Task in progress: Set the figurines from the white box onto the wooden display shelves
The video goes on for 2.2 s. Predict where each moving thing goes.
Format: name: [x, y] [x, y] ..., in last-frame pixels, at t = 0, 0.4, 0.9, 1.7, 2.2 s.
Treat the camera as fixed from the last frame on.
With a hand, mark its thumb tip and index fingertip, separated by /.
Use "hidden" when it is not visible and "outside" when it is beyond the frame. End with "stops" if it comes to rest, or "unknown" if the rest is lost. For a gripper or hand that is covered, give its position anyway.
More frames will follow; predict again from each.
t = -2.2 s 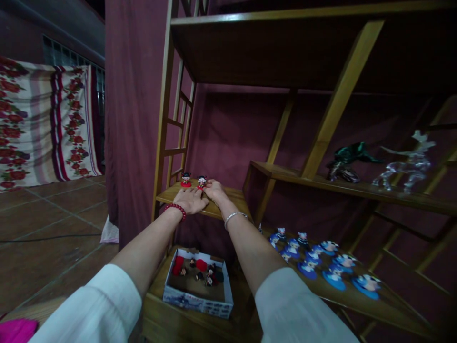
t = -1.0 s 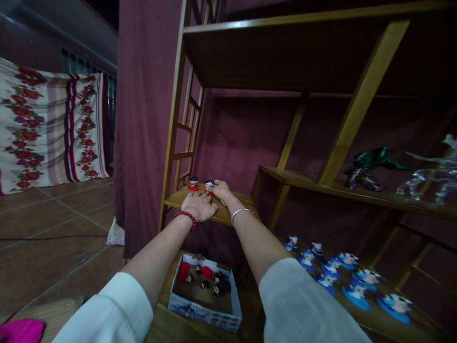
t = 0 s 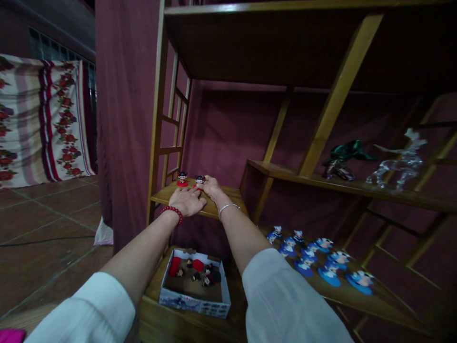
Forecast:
left hand: [205, 198]/[201, 193] [205, 198]/[201, 192] [202, 198]/[200, 195] [200, 213]/[200, 204] [193, 241]/[196, 211]
right hand: [196, 186]/[198, 182] [197, 186]/[197, 180] [208, 190]/[208, 181] [206, 207]/[197, 203] [201, 249]/[189, 242]

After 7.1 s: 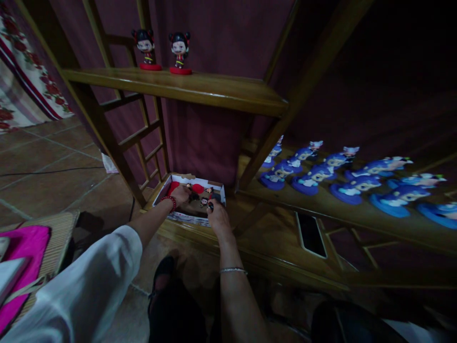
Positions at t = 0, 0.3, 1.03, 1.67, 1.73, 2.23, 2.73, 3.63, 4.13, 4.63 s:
black-haired figurine with hair buns: [210, 207] [209, 208] [209, 208] [211, 207] [212, 206] [216, 202] [214, 201] [220, 209] [225, 243] [234, 331]
round red figurine base: [198, 190] [198, 190] [198, 190] [201, 190] [202, 190] [203, 195] [203, 200] [199, 217] [170, 333] hidden
right hand: [209, 209]/[207, 203] [209, 210]/[207, 203] [209, 210]/[206, 203] [210, 209]/[207, 202] [211, 209]/[208, 201] [214, 205]/[214, 196] [212, 202]/[214, 194] [213, 211]/[216, 202] [214, 249]/[220, 228] outside/[215, 287]

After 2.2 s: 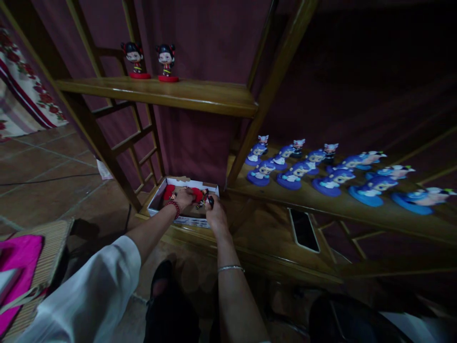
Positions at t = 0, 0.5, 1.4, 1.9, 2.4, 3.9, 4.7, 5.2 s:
black-haired figurine with hair buns: [209, 202] [207, 201] [211, 208] [210, 234] [203, 299] hidden [95, 233] [99, 233]
round red figurine base: [196, 195] [195, 200] [188, 214] [148, 301] hidden hidden hidden hidden
left hand: [195, 198]/[198, 197] [198, 201]/[198, 199] [193, 208]/[192, 205] [178, 241]/[181, 229] [140, 311]/[153, 274] [43, 314]/[47, 302] [79, 245]/[80, 248] [90, 250]/[91, 252]
right hand: [207, 205]/[208, 196] [205, 202]/[207, 195] [204, 209]/[207, 201] [200, 241]/[205, 222] [178, 321]/[190, 265] unknown

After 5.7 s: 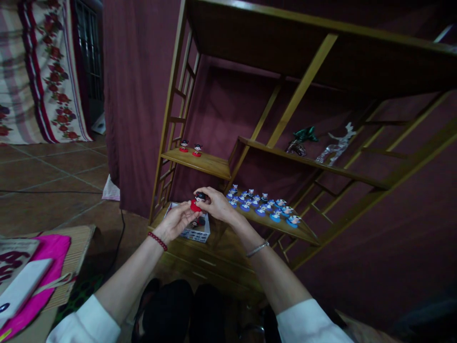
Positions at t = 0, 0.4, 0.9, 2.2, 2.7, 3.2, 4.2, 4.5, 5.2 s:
black-haired figurine with hair buns: [199, 198] [202, 187] [206, 178] [216, 158] [214, 154] stops
round red figurine base: [195, 206] [198, 194] [202, 186] [212, 163] [212, 160] stops
left hand: [192, 204]/[194, 204] [195, 192]/[197, 191] [200, 183]/[202, 183] [208, 176]/[211, 166] [212, 172]/[216, 163] [216, 166]/[214, 163] stops
right hand: [198, 204]/[195, 194] [201, 193]/[201, 180] [205, 184]/[206, 174] [212, 161]/[215, 159] [211, 158]/[213, 157] stops

